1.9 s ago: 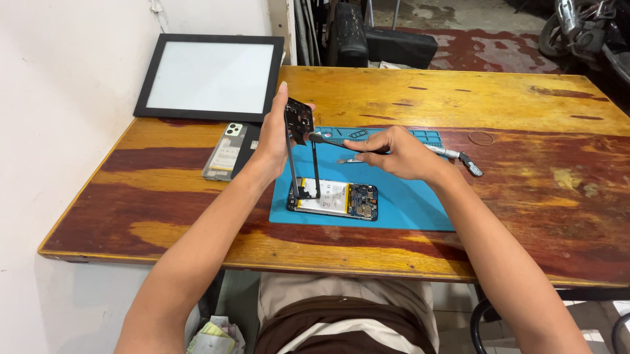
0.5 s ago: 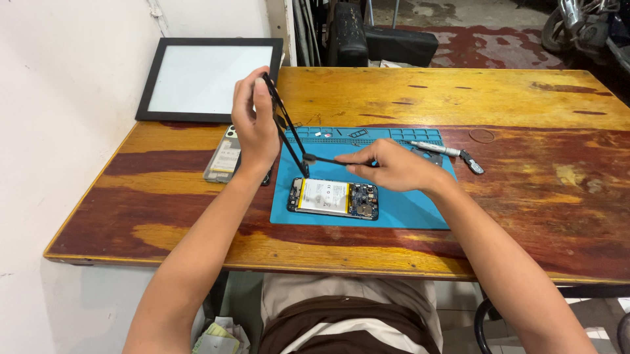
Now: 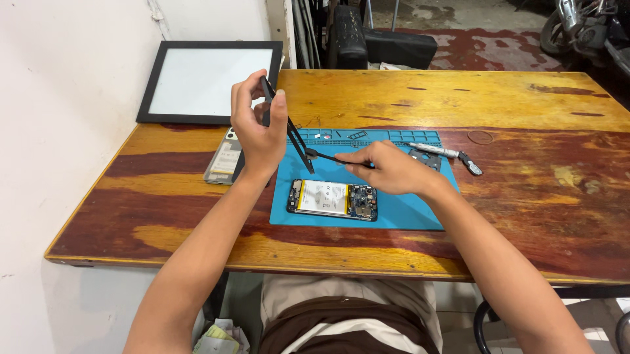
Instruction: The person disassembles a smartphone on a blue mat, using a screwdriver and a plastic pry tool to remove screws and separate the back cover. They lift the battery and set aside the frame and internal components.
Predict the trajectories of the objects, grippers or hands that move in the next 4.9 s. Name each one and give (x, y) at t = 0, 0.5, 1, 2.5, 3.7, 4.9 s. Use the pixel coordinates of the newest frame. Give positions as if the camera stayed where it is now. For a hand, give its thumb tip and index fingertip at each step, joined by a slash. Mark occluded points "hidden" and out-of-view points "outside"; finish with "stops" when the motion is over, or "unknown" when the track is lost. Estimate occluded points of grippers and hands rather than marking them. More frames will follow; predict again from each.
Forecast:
black phone mid-frame: (289, 126) (297, 123) (293, 124) (324, 114) (339, 115) (291, 148)
black cleaning brush: (341, 160) (340, 162) (331, 166) (337, 126) (342, 141) (343, 128)
left hand: (283, 93)/(270, 71) (308, 105)/(291, 77) (304, 112)/(289, 78) (329, 148)/(306, 84) (322, 153)/(303, 86) (282, 87)/(311, 107)
right hand: (348, 169)/(334, 155) (349, 169)/(331, 156) (343, 175)/(326, 161) (346, 136)/(332, 117) (360, 148)/(340, 135) (350, 139)/(342, 122)

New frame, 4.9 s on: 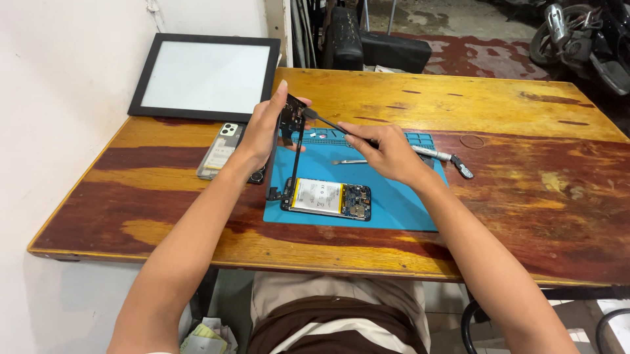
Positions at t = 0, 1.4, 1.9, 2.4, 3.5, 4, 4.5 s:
black phone mid-frame: (288, 146) (279, 135) (280, 131) (270, 124) (297, 125) (294, 123) (292, 129)
black cleaning brush: (341, 128) (333, 169) (338, 159) (338, 163) (350, 138) stops
left hand: (282, 85)/(310, 105) (252, 77)/(295, 88) (245, 72)/(293, 74) (227, 71)/(279, 64) (285, 85)/(279, 85) (282, 84)/(272, 92) (272, 81)/(287, 85)
right hand: (347, 139)/(340, 122) (336, 168)/(360, 176) (340, 162)/(357, 167) (341, 165)/(364, 172) (356, 140)/(371, 150) stops

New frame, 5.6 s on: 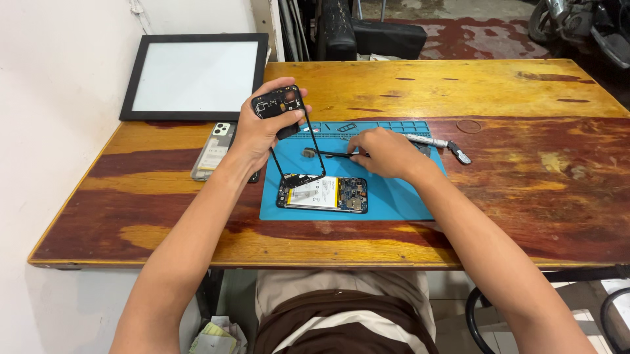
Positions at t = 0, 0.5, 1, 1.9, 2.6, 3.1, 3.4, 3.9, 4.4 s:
black phone mid-frame: (288, 136) (283, 136) (288, 131) (324, 103) (317, 117) (299, 110) (298, 117) (315, 123) (311, 115)
black cleaning brush: (342, 154) (343, 137) (348, 112) (374, 90) (357, 101) (321, 156) (314, 162) (332, 114) (321, 122)
left hand: (301, 115)/(294, 80) (260, 92)/(288, 78) (248, 78)/(281, 75) (278, 86)/(291, 92) (275, 84)/(283, 104) (265, 81)/(275, 72) (261, 81)/(275, 70) (285, 106)/(289, 66) (283, 103)/(286, 68)
right hand: (356, 161)/(351, 152) (360, 145)/(352, 139) (337, 137)/(349, 123) (363, 101)/(365, 108) (353, 117)/(353, 137) (326, 152)/(336, 143) (317, 167)/(325, 145) (339, 118)/(343, 119) (335, 129)/(324, 131)

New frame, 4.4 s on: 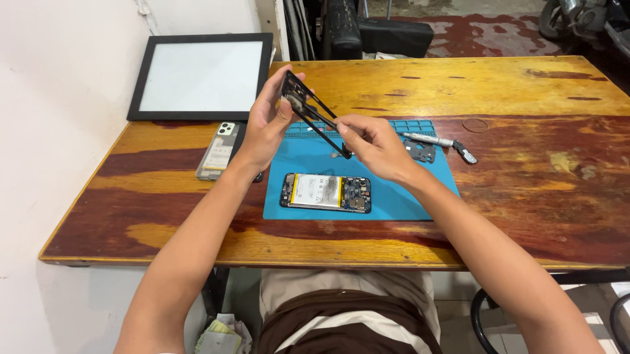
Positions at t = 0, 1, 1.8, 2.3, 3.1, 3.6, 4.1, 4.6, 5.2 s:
black phone mid-frame: (315, 114) (270, 113) (295, 136) (298, 138) (292, 130) (295, 132) (295, 134) (295, 134) (299, 126)
black cleaning brush: (326, 121) (337, 149) (347, 127) (359, 107) (328, 150) (344, 123) (340, 159) (344, 110) (332, 117)
left hand: (287, 102)/(291, 67) (227, 76)/(268, 59) (275, 86)/(306, 82) (280, 87)/(317, 88) (259, 82)/(305, 73) (272, 83)/(304, 80) (280, 87)/(302, 79) (273, 84)/(306, 76) (275, 85)/(289, 69)
right hand: (340, 128)/(329, 130) (345, 155)/(345, 149) (358, 134)/(361, 126) (368, 116)/(372, 111) (339, 153)/(341, 150) (352, 134)/(359, 130) (350, 165)/(355, 160) (353, 122)/(352, 110) (348, 129)/(339, 118)

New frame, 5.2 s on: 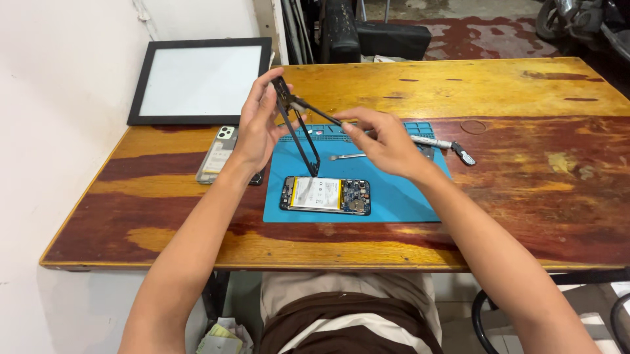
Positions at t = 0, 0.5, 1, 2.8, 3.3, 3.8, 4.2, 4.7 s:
black phone mid-frame: (296, 127) (285, 114) (284, 109) (258, 142) stops
black cleaning brush: (330, 118) (326, 141) (370, 131) (358, 138) (357, 135) (356, 134) (362, 136) (352, 163)
left hand: (272, 86)/(286, 70) (254, 76)/(264, 57) (251, 74)/(265, 56) (338, 197)/(326, 195) unknown
right hand: (345, 130)/(336, 119) (336, 148)/(323, 141) (374, 136)/(375, 130) (350, 149)/(358, 131) (351, 150)/(359, 132) (350, 152)/(357, 134) (351, 151)/(361, 126) (350, 152)/(372, 164)

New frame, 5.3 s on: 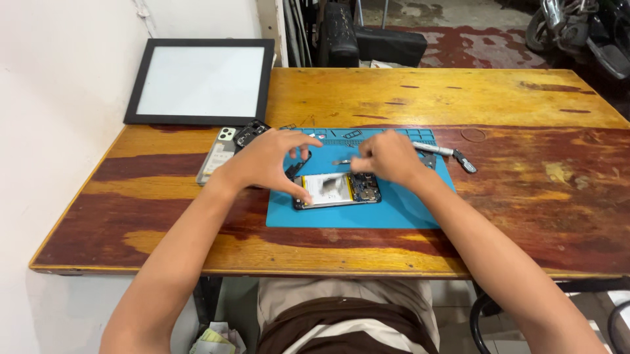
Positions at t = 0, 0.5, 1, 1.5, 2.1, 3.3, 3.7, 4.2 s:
black cleaning brush: (352, 174) (334, 177) (355, 170) (380, 135) (361, 145) (371, 151) stops
opened smartphone with exposed battery: (337, 190) (341, 191) (339, 190) (339, 190) (339, 197) (330, 196) (320, 192) (318, 194)
thin metal pry tool: (345, 162) (345, 162) (345, 162) (345, 162) (345, 162) (371, 136) (380, 128) (383, 137)
left hand: (308, 200)/(317, 148) (304, 166)/(302, 154) (315, 188)/(311, 171) (311, 212)/(316, 177) (312, 218)/(315, 180) (335, 225)/(343, 157) (335, 211)/(345, 171) (327, 216)/(335, 180)
right hand: (351, 163)/(372, 163) (343, 163)/(360, 164) (363, 158)/(382, 157) (387, 141)/(390, 135) (376, 152)/(375, 141) (362, 131)/(365, 108) (371, 138)/(377, 123) (373, 147)/(380, 137)

